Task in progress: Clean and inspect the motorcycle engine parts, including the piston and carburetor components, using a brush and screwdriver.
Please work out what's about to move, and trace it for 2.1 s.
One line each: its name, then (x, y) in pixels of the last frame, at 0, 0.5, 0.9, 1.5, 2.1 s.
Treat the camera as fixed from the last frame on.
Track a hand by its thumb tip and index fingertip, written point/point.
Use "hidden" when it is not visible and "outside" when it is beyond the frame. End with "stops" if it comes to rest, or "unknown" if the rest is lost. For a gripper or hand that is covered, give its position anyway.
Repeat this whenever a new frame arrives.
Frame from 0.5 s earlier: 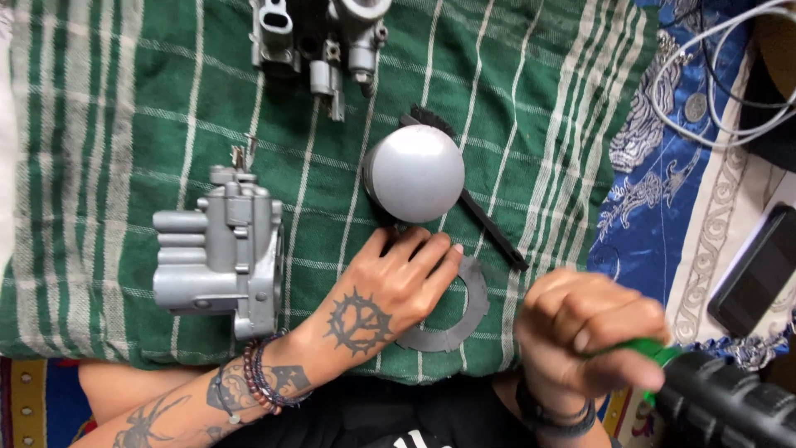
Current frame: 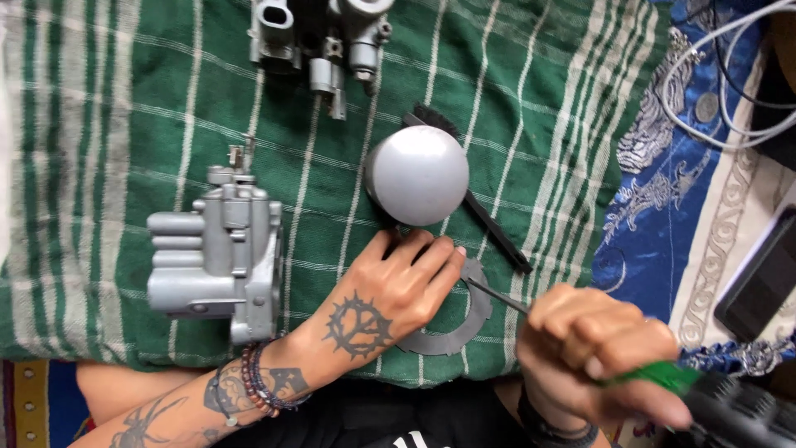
green-handled screwdriver: (585, 346) (645, 322) (635, 322) (582, 335) (558, 333)
left hand: (440, 259)/(454, 251) (412, 260)/(434, 246) (399, 271)/(395, 270) (434, 273)/(439, 251) (427, 272)/(441, 252)
right hand: (685, 417)/(603, 373) (767, 383)/(669, 339) (760, 380)/(659, 343) (677, 407)/(596, 359) (658, 390)/(576, 362)

